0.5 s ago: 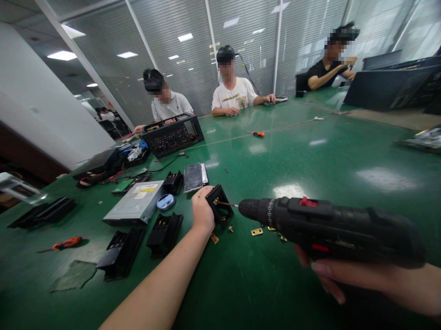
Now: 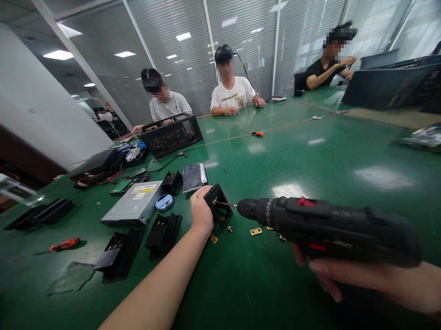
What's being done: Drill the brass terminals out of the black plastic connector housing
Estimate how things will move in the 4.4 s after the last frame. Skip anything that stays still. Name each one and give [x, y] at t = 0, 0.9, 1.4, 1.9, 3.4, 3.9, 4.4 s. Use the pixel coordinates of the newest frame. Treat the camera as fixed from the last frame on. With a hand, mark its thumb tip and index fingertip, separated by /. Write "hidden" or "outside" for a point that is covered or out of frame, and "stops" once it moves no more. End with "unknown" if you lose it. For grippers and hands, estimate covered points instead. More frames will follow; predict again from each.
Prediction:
black and red cordless drill: [328, 232] [330, 234] [330, 233] [323, 223] [301, 215] [302, 213] [307, 216]
right hand: [302, 266]/[298, 267] [307, 271]/[291, 262] [312, 280]/[293, 267] [310, 263]/[294, 260] [293, 251]/[279, 222] [292, 251]/[278, 231] [293, 253]/[281, 239]

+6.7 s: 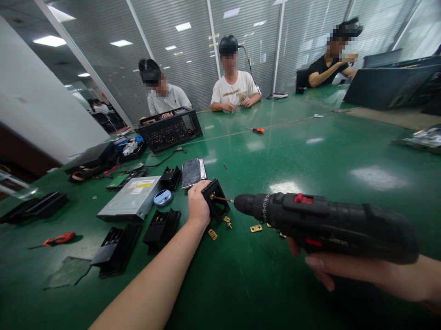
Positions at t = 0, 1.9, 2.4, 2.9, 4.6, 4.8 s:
black and red cordless drill: [327, 227] [321, 220] [325, 226] [329, 231] [319, 232] [302, 210]
right hand: [304, 268]/[287, 243] [303, 263]/[291, 260] unknown

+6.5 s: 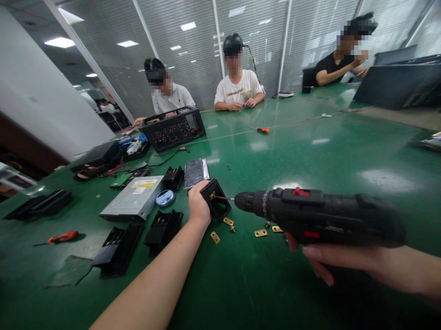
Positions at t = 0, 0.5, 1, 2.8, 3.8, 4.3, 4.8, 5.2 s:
right hand: [296, 248]/[288, 247] [294, 259]/[288, 250] [301, 257]/[288, 259] [298, 256]/[289, 257] [296, 258]/[293, 263] [297, 255]/[292, 264] [299, 255]/[289, 258] [269, 262]/[260, 241]

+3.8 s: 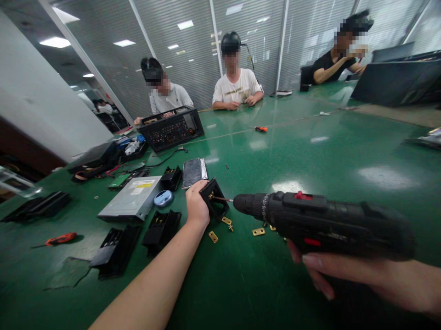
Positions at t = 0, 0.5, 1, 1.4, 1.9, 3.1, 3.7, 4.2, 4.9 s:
black and red cordless drill: [324, 226] [323, 224] [323, 224] [323, 224] [322, 225] [323, 225] [321, 224] [322, 227] [317, 239]
right hand: [296, 260]/[293, 264] [296, 257]/[292, 266] [298, 256]/[288, 260] [268, 265]/[259, 242] [299, 259]/[294, 267] [296, 260]/[290, 261] [297, 259]/[285, 254] [295, 263]/[290, 259] [302, 267]/[277, 220]

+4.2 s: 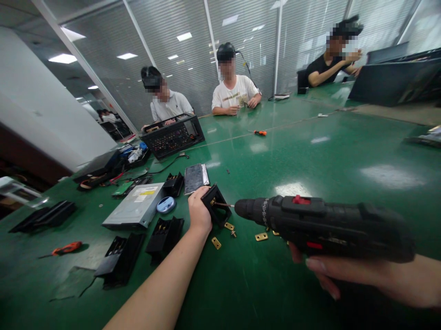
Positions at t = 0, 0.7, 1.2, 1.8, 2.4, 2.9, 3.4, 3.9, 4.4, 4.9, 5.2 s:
black and red cordless drill: [325, 230] [320, 242] [303, 218] [312, 222] [322, 239] [322, 235] [323, 238] [319, 237] [324, 241] [319, 239] [318, 236]
right hand: [298, 267]/[294, 264] [307, 272]/[279, 223] [298, 256]/[279, 234] [294, 259]/[289, 253] [298, 277]/[299, 277] [297, 278]/[291, 266] [298, 284]/[280, 246] [303, 283]/[286, 266] [302, 291]/[291, 275] [302, 294]/[287, 270] [301, 286]/[287, 267]

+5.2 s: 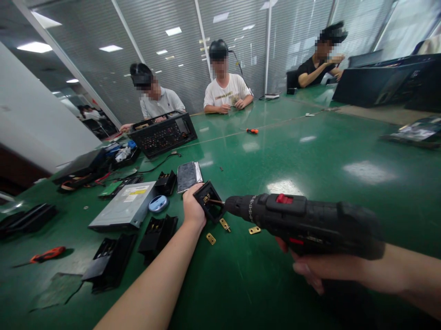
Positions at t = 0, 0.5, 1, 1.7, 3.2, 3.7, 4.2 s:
right hand: [290, 273]/[278, 258] [293, 273]/[278, 260] [293, 272]/[285, 258] [292, 271]/[286, 257] [293, 272]/[286, 255] [294, 272]/[286, 254] [297, 276]/[282, 257]

